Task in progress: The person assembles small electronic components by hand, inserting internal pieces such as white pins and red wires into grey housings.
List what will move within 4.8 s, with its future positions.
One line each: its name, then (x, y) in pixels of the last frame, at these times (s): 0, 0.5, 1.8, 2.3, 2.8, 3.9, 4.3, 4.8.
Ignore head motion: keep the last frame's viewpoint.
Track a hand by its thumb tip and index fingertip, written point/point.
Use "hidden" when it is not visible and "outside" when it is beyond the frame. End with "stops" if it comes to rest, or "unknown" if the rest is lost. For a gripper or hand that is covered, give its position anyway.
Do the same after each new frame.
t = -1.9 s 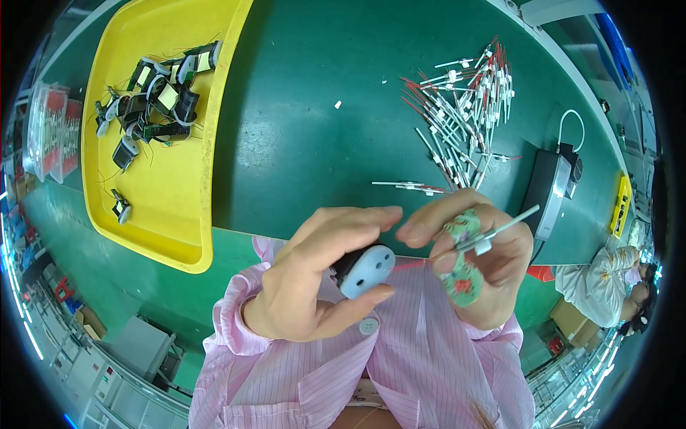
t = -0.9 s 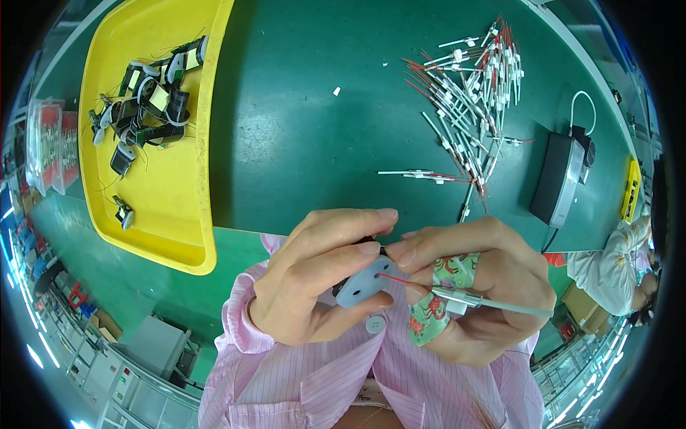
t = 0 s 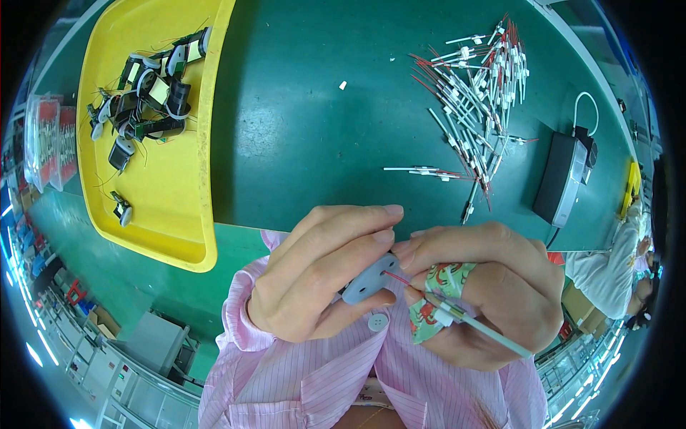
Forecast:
black battery module with grey end cap: (369, 278) (371, 272) (356, 259) (357, 241) outside hidden hidden hidden
white pin with red wires: (448, 309) (425, 300) (397, 259) (390, 241) outside hidden hidden hidden
black battery module with grey end cap: (122, 210) (122, 210) (122, 210) (122, 210) (111, 218) (129, 234) (340, 232) (380, 252)
white pin with red wires: (420, 169) (420, 169) (420, 169) (420, 169) (420, 169) (453, 159) (480, 282) (478, 273)
left hand: (394, 298)/(385, 234) (401, 285)/(384, 218) (366, 276)/(367, 225) (368, 262)/(366, 217) (129, 222)/(111, 206) (163, 222)/(128, 206) (370, 245)/(379, 234) (405, 268)/(404, 248)
right hand: (407, 281)/(438, 282) (395, 279)/(417, 261) (431, 263)/(431, 256) (413, 267)/(413, 256) outside (450, 165)/(447, 145) (490, 245)/(501, 215) (450, 273)/(460, 251)

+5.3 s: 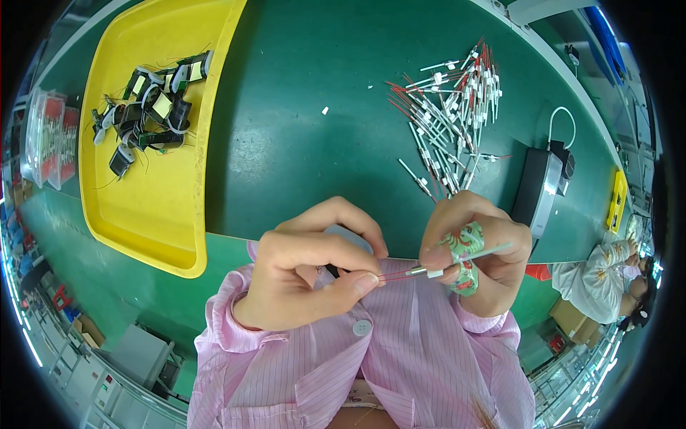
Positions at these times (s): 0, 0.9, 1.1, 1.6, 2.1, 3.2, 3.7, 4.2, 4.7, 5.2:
black battery module with grey end cap: (343, 245) (327, 253) (335, 257) (338, 261) (339, 255) (323, 260) (328, 253) (331, 253) (322, 249) hidden
white pin with red wires: (433, 268) (468, 239) (461, 238) (445, 265) (425, 289) (387, 273) (373, 259) (378, 260) (373, 250) hidden
left hand: (373, 282)/(382, 279) (364, 280)/(370, 251) (366, 272)/(355, 220) (369, 274)/(353, 236) (368, 270)/(350, 231) (361, 272)/(352, 225) (346, 264)/(347, 224) (346, 271)/(345, 216) (344, 263)/(337, 222) (177, 131)/(182, 90)
right hand: (423, 275)/(433, 252) (407, 268)/(414, 251) (409, 261)/(417, 241) (391, 266)/(402, 254) (377, 271)/(395, 257) (387, 283)/(387, 262) (404, 274)/(402, 251) (400, 272)/(396, 253) (389, 263)/(383, 255) outside

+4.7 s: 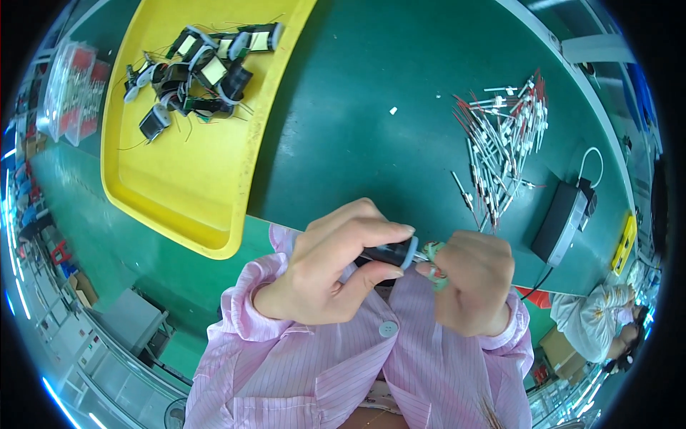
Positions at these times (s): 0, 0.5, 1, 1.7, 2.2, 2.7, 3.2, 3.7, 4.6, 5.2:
black battery module with grey end cap: (235, 83) (240, 78) (190, 120) (386, 272) (392, 255) (376, 248) (399, 228) (404, 271) (400, 281) (391, 274)
white pin with red wires: (467, 198) (467, 198) (470, 197) (467, 291) (480, 287) (497, 274) (476, 266) (505, 297) (485, 312) (453, 306)
left hand: (400, 266)/(402, 226) (233, 100)/(248, 56) (206, 140)/(179, 93) (411, 295)/(423, 292) (412, 287)/(429, 283) (404, 262)/(412, 233) (381, 239)/(382, 204) (413, 282)/(409, 261) (404, 294)/(382, 281) (406, 286)/(385, 293)
right hand: (434, 271)/(435, 263) (528, 12)/(521, 17) (476, 200)/(480, 203) (486, 287)/(498, 271) (436, 298)/(447, 278) (442, 288)/(449, 276) (430, 292)/(435, 280) (448, 294)/(465, 281) (436, 295)/(461, 290) (415, 286)/(447, 278)

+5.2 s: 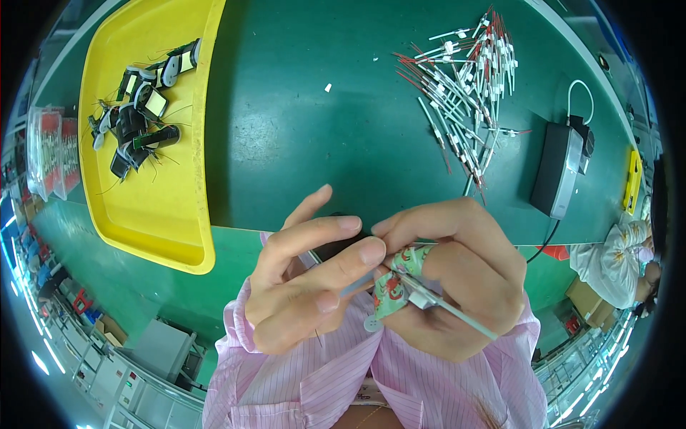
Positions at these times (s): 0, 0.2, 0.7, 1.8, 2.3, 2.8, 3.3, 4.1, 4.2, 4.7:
black battery module with grey end cap: (349, 264) (345, 260) (342, 244) (350, 267) (346, 249) (347, 256) (346, 237) hidden hidden hidden
white pin with red wires: (422, 293) (408, 261) (389, 240) (392, 270) (384, 251) (386, 261) (383, 234) hidden hidden hidden
black battery module with grey end cap: (158, 138) (158, 138) (158, 138) (158, 138) (158, 138) (158, 138) (158, 138) (128, 174) (117, 193) (239, 258)
white pin with red wires: (437, 133) (437, 133) (437, 133) (437, 133) (437, 133) (437, 133) (437, 133) (437, 133) (441, 134) (423, 222)
left hand: (373, 274)/(325, 290) (367, 263)/(322, 278) (362, 250)/(353, 205) (361, 288)/(371, 231) (359, 268)/(363, 216) (359, 281)/(368, 229) (355, 270)/(350, 195) (129, 184)/(119, 163) (116, 202)/(113, 170) (279, 253)/(289, 247)
right hand: (373, 275)/(407, 261) (401, 279)/(420, 248) (426, 251)/(424, 239) (433, 276)/(417, 264) (420, 266)/(415, 252) (411, 276)/(410, 263) (409, 240)/(408, 236) (469, 126)/(464, 121) (454, 153)/(457, 146) (436, 217)/(438, 189)

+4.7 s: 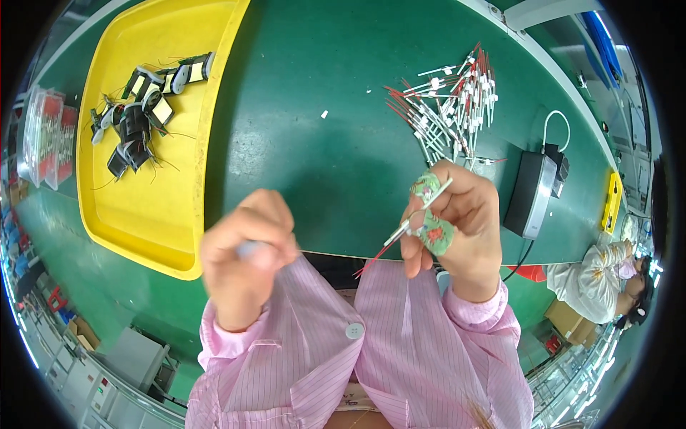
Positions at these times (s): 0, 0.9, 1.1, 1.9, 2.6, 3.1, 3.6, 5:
black battery module with grey end cap: (253, 251) (296, 272) (294, 270) (343, 266) (337, 277) (336, 278) (332, 280) (329, 267)
white pin with red wires: (404, 227) (417, 258) (418, 261) (451, 250) (436, 283) (420, 300) (412, 308) (360, 268)
left hand: (278, 256)/(285, 252) (351, 280)/(356, 268) (349, 277)/(355, 265) (334, 272)/(360, 227) (344, 268)/(354, 258) (338, 268)/(353, 260) (338, 270)/(348, 265) (350, 282)/(341, 241)
right hand: (414, 231)/(416, 207) (385, 279)/(376, 266) (385, 276)/(377, 264) (396, 274)/(411, 258) (377, 295)/(406, 276) (370, 295)/(405, 282) (368, 296)/(404, 295) (384, 285)/(391, 272)

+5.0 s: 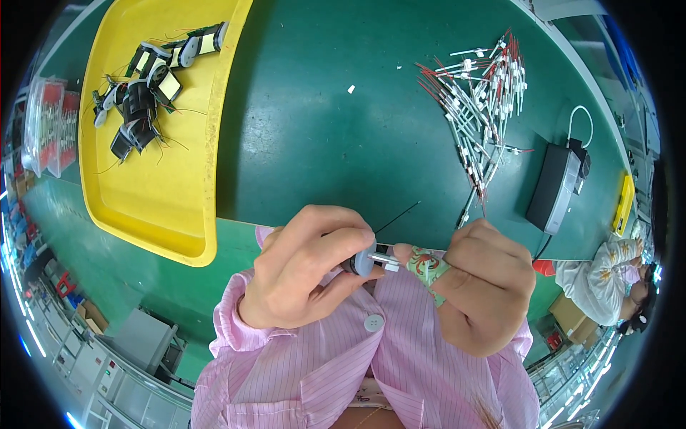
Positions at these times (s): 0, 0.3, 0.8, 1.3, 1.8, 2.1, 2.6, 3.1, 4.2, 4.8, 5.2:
black battery module with grey end cap: (356, 258) (353, 243) (359, 251) (362, 249) (363, 227) outside hidden hidden hidden hidden hidden
white pin with red wires: (391, 261) (390, 250) (396, 256) (398, 252) (398, 230) outside hidden hidden hidden hidden hidden
black battery module with grey end cap: (121, 145) (121, 145) (121, 145) (121, 145) (121, 145) (125, 141) (141, 181) (174, 210) (364, 246) (372, 279) (371, 285)
white pin with red wires: hidden hidden hidden hidden hidden hidden hidden (475, 152) (479, 224) (483, 266) (482, 287)
left hand: (375, 273)/(372, 231) (363, 265)/(365, 211) (362, 265)/(368, 216) (374, 278)/(375, 233) (364, 245)/(359, 197) (150, 141)/(129, 138) (146, 184)/(137, 163) (179, 210)/(187, 177) (391, 270)/(392, 196) (394, 298)/(397, 241) (393, 305)/(400, 246)
right hand: (413, 279)/(425, 266) (414, 286)/(415, 262) (416, 284)/(427, 266) (420, 277)/(420, 268) (418, 239)/(420, 230) outside (485, 47)/(474, 39) (505, 148)/(509, 116) (425, 252)/(431, 226) (427, 274)/(442, 255) (432, 299)/(445, 277)

